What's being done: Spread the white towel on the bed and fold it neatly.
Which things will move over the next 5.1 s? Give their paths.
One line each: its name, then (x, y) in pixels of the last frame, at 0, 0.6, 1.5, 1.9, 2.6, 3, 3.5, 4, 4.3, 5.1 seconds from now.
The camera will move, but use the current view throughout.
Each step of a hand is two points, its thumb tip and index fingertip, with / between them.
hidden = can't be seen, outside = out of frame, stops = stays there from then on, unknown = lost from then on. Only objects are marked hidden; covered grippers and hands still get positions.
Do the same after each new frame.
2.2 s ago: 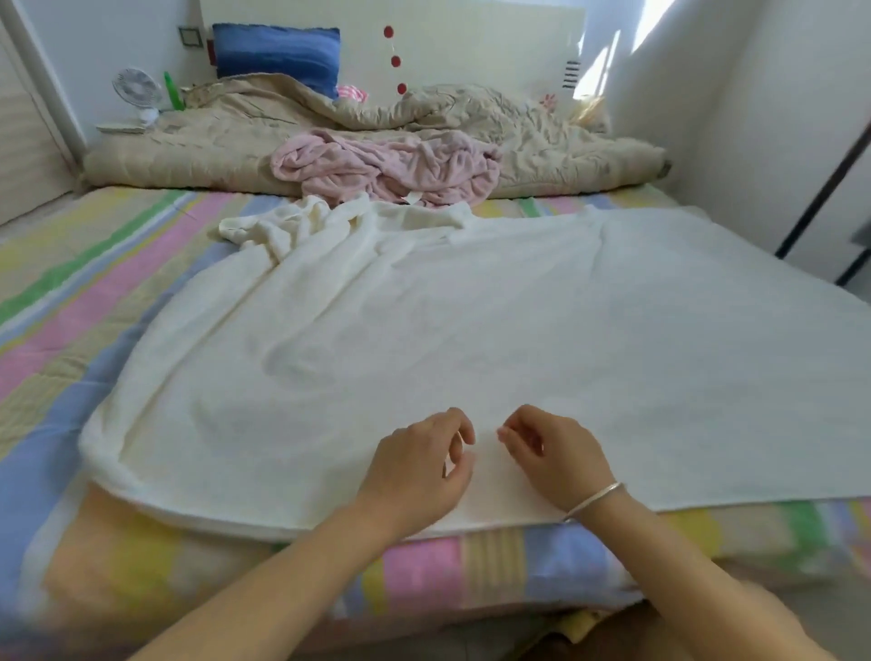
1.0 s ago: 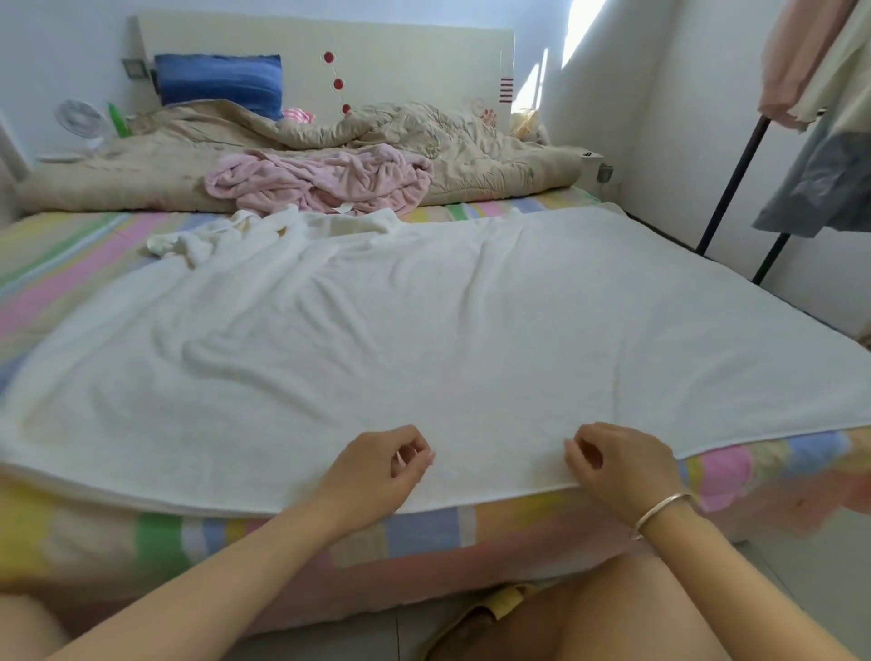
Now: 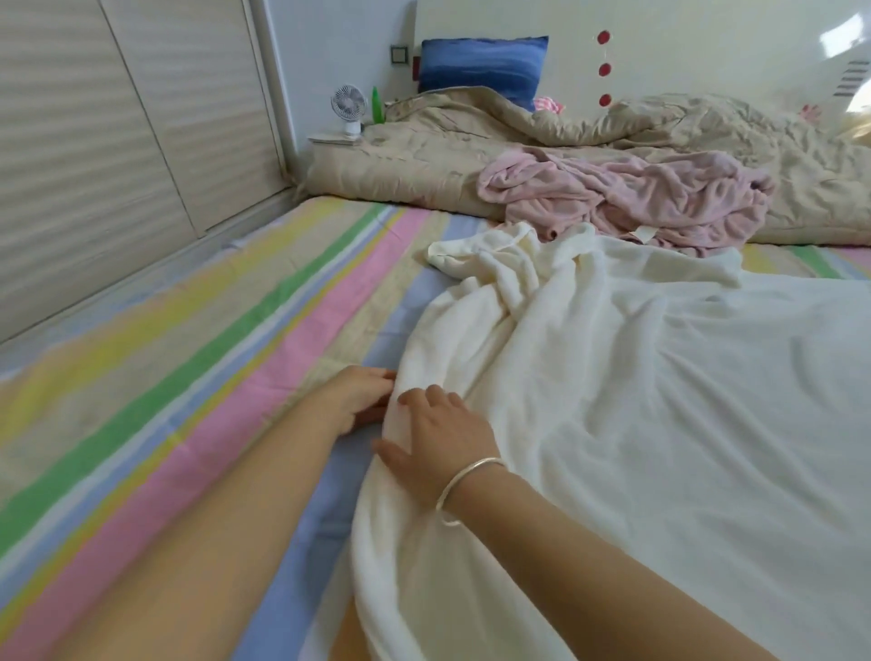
white towel: (653, 423) (635, 399) (433, 401) (460, 419) (427, 452) (442, 474) (411, 406) (423, 338) (388, 308) (331, 311)
right hand: (379, 433)/(405, 403) (465, 444)/(434, 421) (247, 561)/(230, 537) (279, 573)/(250, 557) outside (320, 647)/(381, 594) (310, 360)/(328, 326) (383, 255)/(390, 245) (364, 221)/(371, 214) (284, 238)/(302, 213)

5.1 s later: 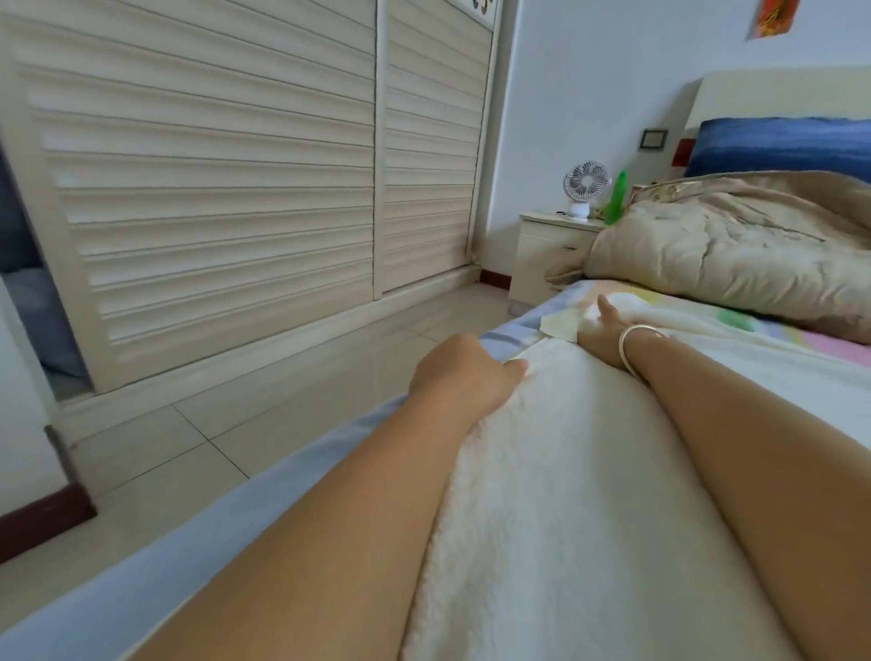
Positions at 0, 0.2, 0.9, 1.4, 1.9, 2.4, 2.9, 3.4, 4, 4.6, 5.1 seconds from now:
white towel: (626, 497) (625, 493) outside hidden hidden hidden hidden hidden hidden outside outside
left hand: (523, 356)/(482, 366) (523, 362)/(475, 364) (238, 510)/(271, 540) unknown
right hand: (568, 336)/(599, 300) (583, 318)/(586, 312) outside/(447, 570) unknown

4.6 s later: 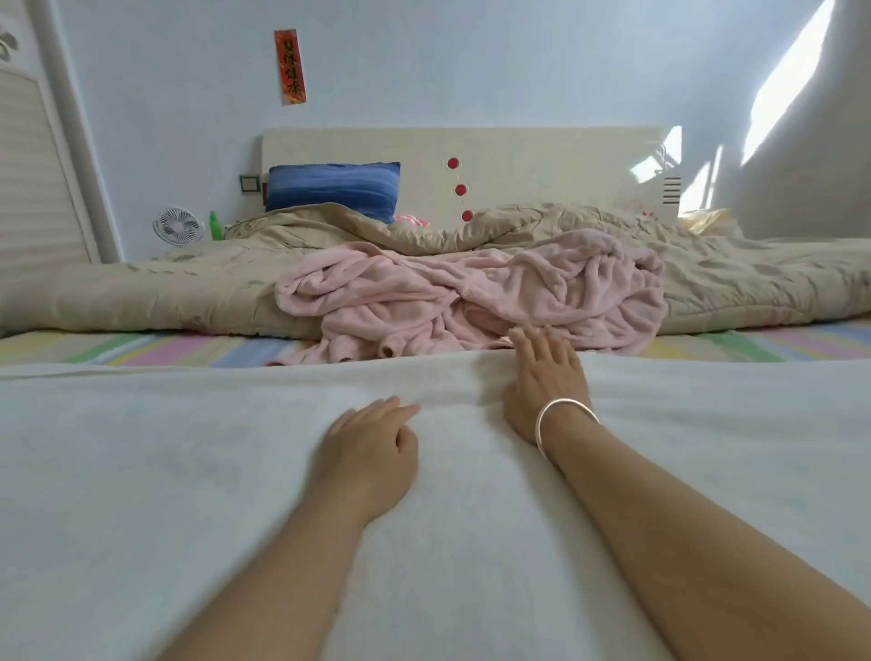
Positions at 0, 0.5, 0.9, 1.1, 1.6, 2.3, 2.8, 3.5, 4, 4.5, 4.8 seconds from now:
white towel: (449, 511) (440, 513) (457, 519) (461, 521) (457, 514) (419, 536) (81, 575) outside outside outside outside
left hand: (405, 416)/(420, 396) (392, 416)/(395, 355) (400, 418)/(415, 384) (397, 427)/(412, 399) (410, 401)/(412, 359) (340, 386)/(362, 377) outside outside outside outside outside
right hand: (517, 380)/(513, 329) (514, 397)/(507, 357) (499, 391)/(512, 395) (515, 397)/(510, 361) (529, 382)/(522, 341) (409, 409)/(402, 405) outside/(18, 488) outside outside outside outside

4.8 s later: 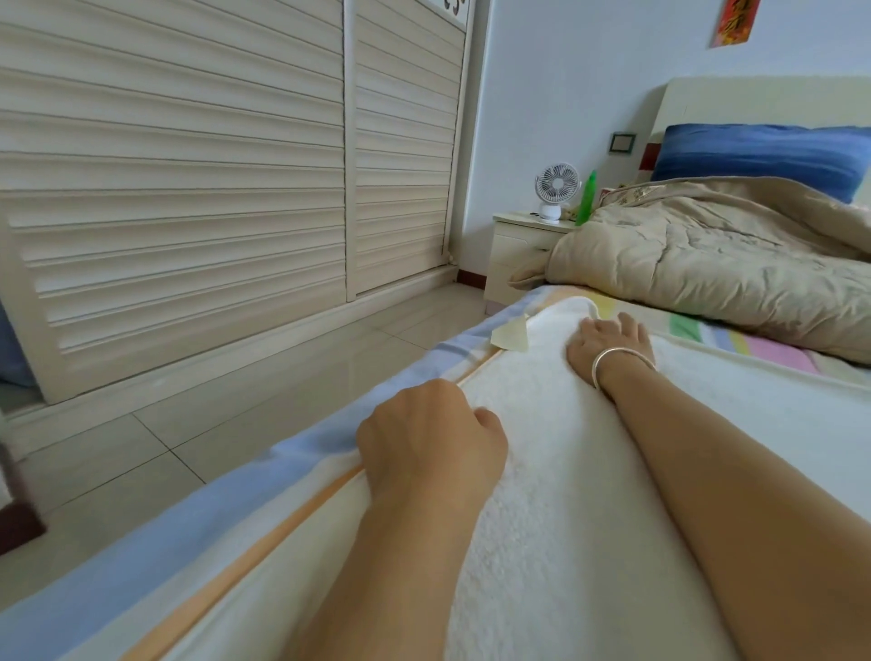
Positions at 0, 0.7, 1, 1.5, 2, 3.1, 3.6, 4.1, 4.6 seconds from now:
white towel: (612, 484) outside hidden hidden hidden hidden hidden hidden hidden
left hand: (470, 390)/(453, 434) (479, 452)/(472, 446) outside unknown
right hand: (583, 336)/(592, 315) (572, 581)/(560, 484) unknown

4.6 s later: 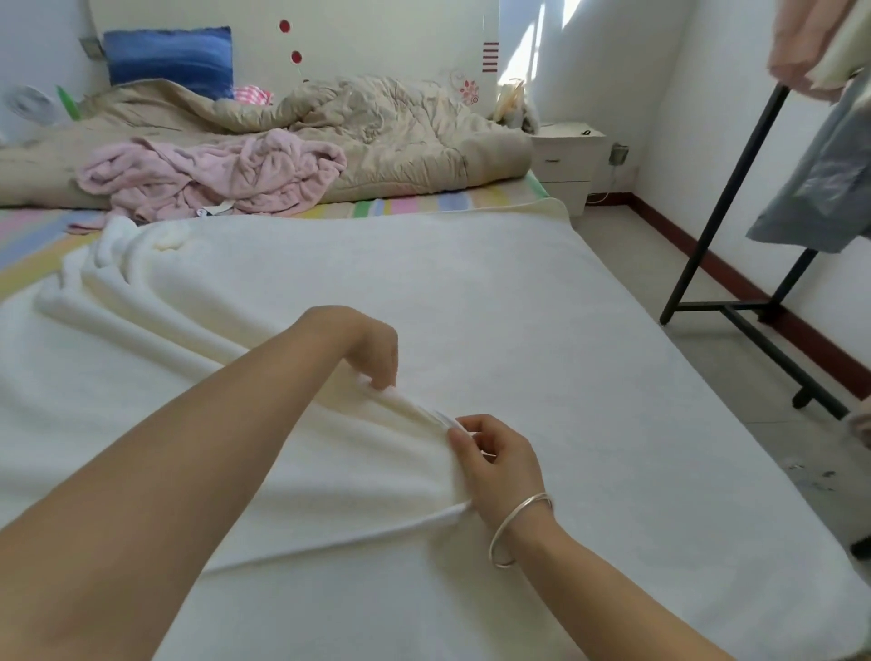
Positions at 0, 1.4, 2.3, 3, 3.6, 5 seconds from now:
white towel: (381, 382) (480, 389) (536, 367) (513, 383) (472, 446) (414, 450)
left hand: (372, 382)/(380, 391) (595, 407)/(599, 412) (644, 329)/(662, 324) (666, 444)/(689, 405) (548, 578)/(521, 565) outside
right hand: (453, 429)/(446, 436) (749, 494)/(755, 522) (804, 503)/(808, 518) (803, 531)/(844, 586) (771, 569)/(767, 559) (833, 635)/(819, 634)

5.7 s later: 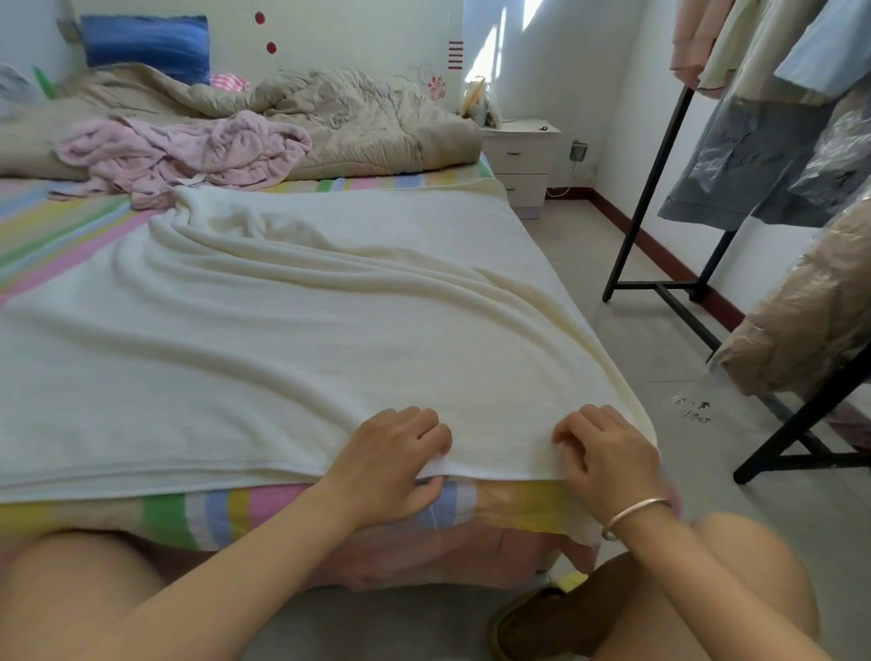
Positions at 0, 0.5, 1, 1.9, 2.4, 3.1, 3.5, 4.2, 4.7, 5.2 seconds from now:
white towel: (340, 320) (306, 306) (224, 297) (197, 314) (205, 320) (216, 329) (217, 333) (284, 319) (346, 289) (345, 265)
left hand: (431, 478)/(434, 460) (118, 467)/(119, 432) outside outside (58, 466)/(82, 484) (94, 491)/(90, 505) (108, 522)/(84, 530) (289, 343)/(277, 362) (367, 267)/(364, 264) (339, 259)/(342, 275)
right hand: (570, 440)/(562, 446) (249, 424)/(221, 417) outside (41, 522)/(14, 513) (247, 479)/(227, 487) (281, 480)/(270, 485) (270, 504)/(278, 512) (445, 378)/(477, 354) (430, 294)/(429, 291) (388, 247)/(382, 263)

